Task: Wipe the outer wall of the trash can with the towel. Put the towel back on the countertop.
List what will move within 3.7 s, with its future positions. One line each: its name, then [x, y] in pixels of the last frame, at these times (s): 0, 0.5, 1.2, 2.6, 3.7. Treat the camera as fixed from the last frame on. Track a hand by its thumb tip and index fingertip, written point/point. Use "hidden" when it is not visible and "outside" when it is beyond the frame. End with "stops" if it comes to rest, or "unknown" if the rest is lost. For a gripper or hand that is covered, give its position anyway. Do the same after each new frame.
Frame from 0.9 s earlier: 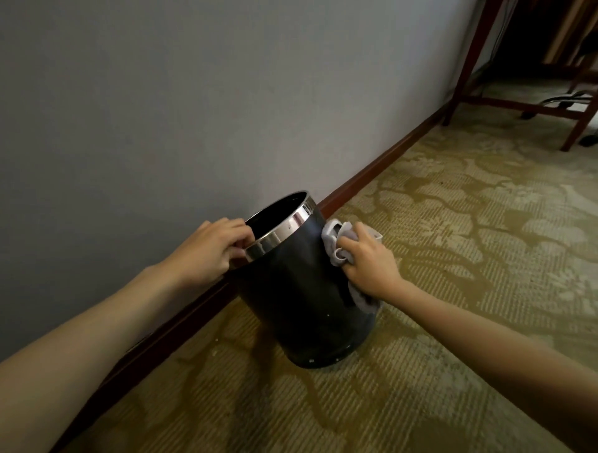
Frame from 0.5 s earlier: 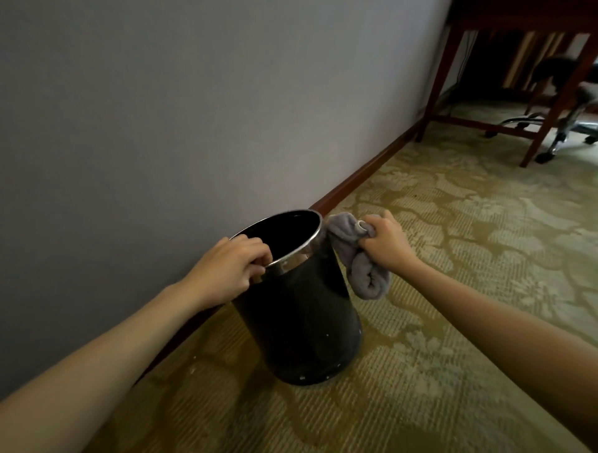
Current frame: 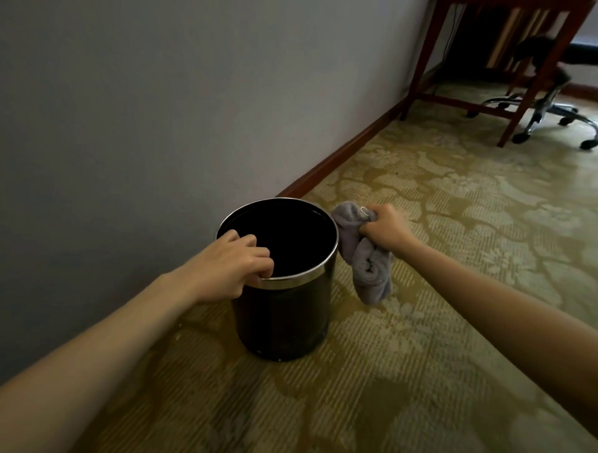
gray towel: [364, 251] [366, 255] [223, 114] hidden hidden
left hand: [261, 278]/[265, 282] [245, 278]/[255, 254] [107, 104]/[122, 108] unknown
right hand: [365, 229]/[372, 230] [371, 233]/[375, 233] [262, 91]/[218, 49] unknown

